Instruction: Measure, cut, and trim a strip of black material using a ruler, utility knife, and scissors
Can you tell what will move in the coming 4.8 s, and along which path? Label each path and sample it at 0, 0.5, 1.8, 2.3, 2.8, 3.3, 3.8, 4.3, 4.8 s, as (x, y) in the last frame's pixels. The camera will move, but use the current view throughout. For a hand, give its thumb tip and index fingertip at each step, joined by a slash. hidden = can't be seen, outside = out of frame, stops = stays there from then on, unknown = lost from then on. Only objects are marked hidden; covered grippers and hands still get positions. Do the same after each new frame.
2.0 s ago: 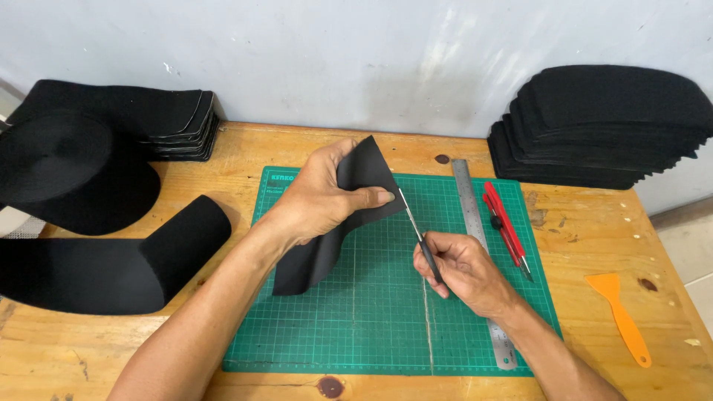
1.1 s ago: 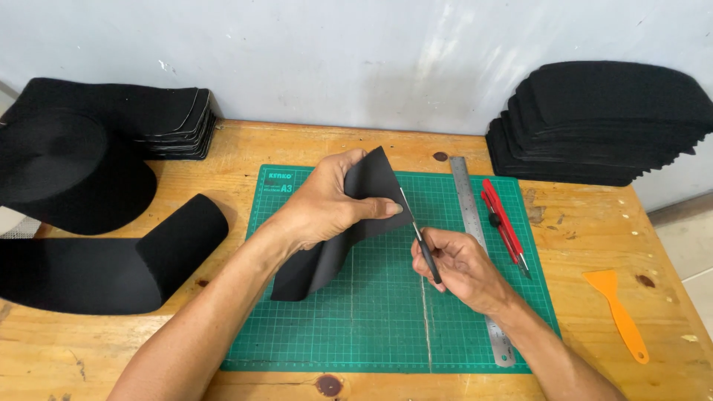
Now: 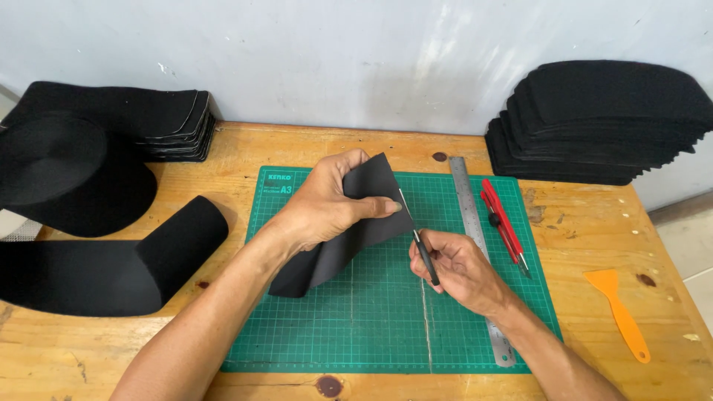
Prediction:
black strip with gray backing: (351, 235) (354, 241) (357, 238) (361, 243) (363, 242) (363, 245) (363, 244) (357, 236) (355, 245)
black-handled scissors: (417, 237) (418, 239) (421, 236) (421, 238) (420, 236) (422, 239) (421, 238) (427, 228) (437, 220)
left hand: (397, 207)/(385, 188) (401, 213)/(390, 192) (403, 206)/(392, 189) (411, 207)/(399, 194) (413, 205)/(400, 194) (413, 208)/(401, 197) (410, 207)/(399, 196) (401, 198)/(390, 190) (403, 217)/(397, 210)
right hand: (407, 260)/(419, 274) (407, 261)/(417, 272) (412, 253)/(413, 269) (408, 255)/(409, 266) (404, 250)/(409, 269) (408, 251)/(412, 264) (402, 252)/(412, 269) (417, 244)/(424, 265) (421, 244)/(416, 247)

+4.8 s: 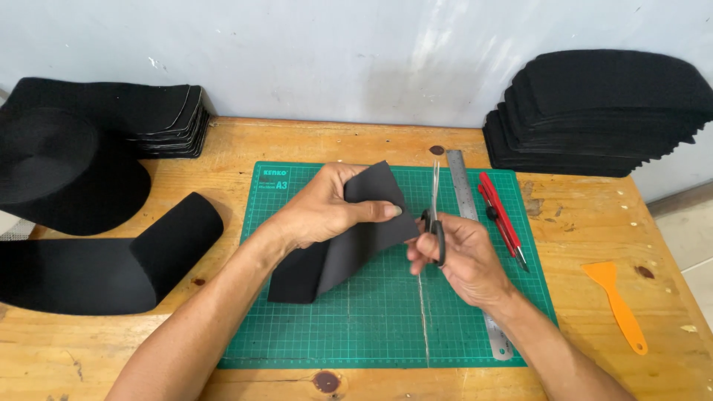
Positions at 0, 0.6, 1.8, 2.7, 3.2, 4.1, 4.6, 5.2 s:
black strip with gray backing: (351, 241) (346, 255) (354, 231) (356, 234) (358, 235) (352, 234) (353, 240) (355, 245)
black-handled scissors: (433, 215) (416, 223) (426, 220) (423, 226) stops
left hand: (399, 212)/(393, 204) (409, 226)/(400, 216) (392, 183)/(381, 172) (396, 187)/(383, 175) (399, 187)/(390, 179) (391, 186)/(382, 199) (401, 191)/(391, 206) (404, 202)/(391, 216)
right hand: (417, 239)/(413, 242) (398, 245)/(409, 237) (419, 237)/(421, 256) (413, 246)/(419, 262) (412, 246)/(420, 260) (413, 249)/(420, 264) (408, 250)/(421, 266) (410, 248)/(427, 265)

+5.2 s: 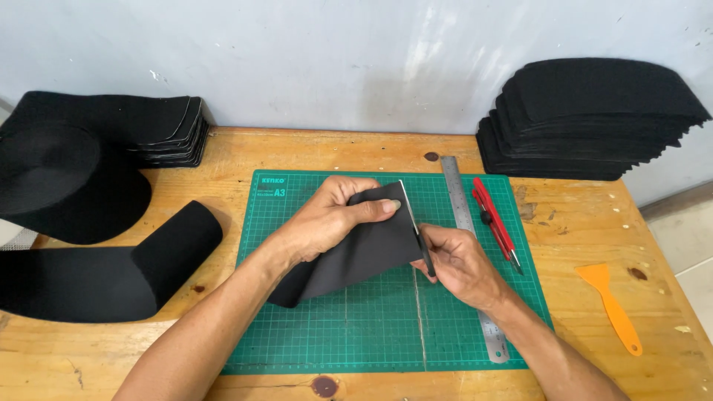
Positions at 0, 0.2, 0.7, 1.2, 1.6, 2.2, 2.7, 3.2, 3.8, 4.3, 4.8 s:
black strip with gray backing: (351, 248) (351, 248) (352, 251) (343, 253) (328, 228) stops
black-handled scissors: (417, 231) (418, 230) (440, 209) (429, 218) (413, 232) (408, 238) stops
left hand: (398, 206)/(385, 220) (399, 206)/(387, 219) (399, 207)/(385, 218) (392, 230)/(381, 214) (375, 203)/(356, 187) stops
right hand: (405, 250)/(422, 267) (408, 255)/(421, 266) (426, 226)/(420, 235) (411, 237)/(416, 234) (409, 255)/(411, 267) (407, 260)/(413, 272) (404, 261)/(412, 274) (404, 259)/(414, 273) (400, 259)/(415, 275) (397, 260)/(414, 275) (403, 258)/(416, 273)

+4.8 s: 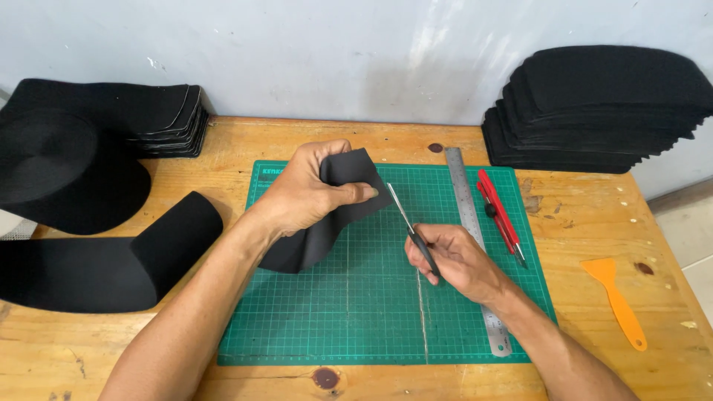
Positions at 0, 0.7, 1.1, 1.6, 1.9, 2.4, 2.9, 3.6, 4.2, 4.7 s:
left hand: (374, 193)/(358, 184) (372, 189)/(354, 182) (372, 188)/(354, 182) (371, 190)/(354, 183) (372, 190)/(355, 182) (376, 194)/(360, 186) (374, 196)/(358, 186) (375, 192)/(359, 183) (378, 200)/(362, 188) (384, 204)/(366, 191)

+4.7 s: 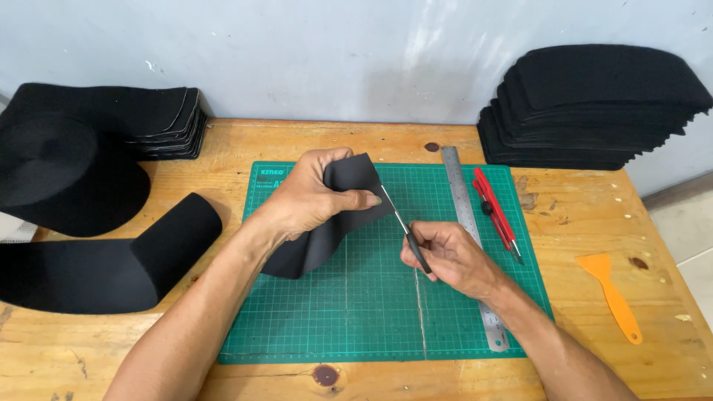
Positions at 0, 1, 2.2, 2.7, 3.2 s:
black strip with gray backing: (331, 227) (343, 244) (342, 230) (344, 231) (345, 239)
black-handled scissors: (407, 232) (424, 212) (418, 219) (413, 227) (421, 211)
left hand: (381, 200)/(363, 188) (400, 214)/(388, 201) (382, 184)/(379, 195) (378, 181)/(375, 196) (384, 191)/(380, 205)
right hand: (399, 251)/(415, 264) (407, 232)/(415, 227) (409, 235)/(416, 252) (403, 245)/(412, 255) (411, 231)/(417, 245)

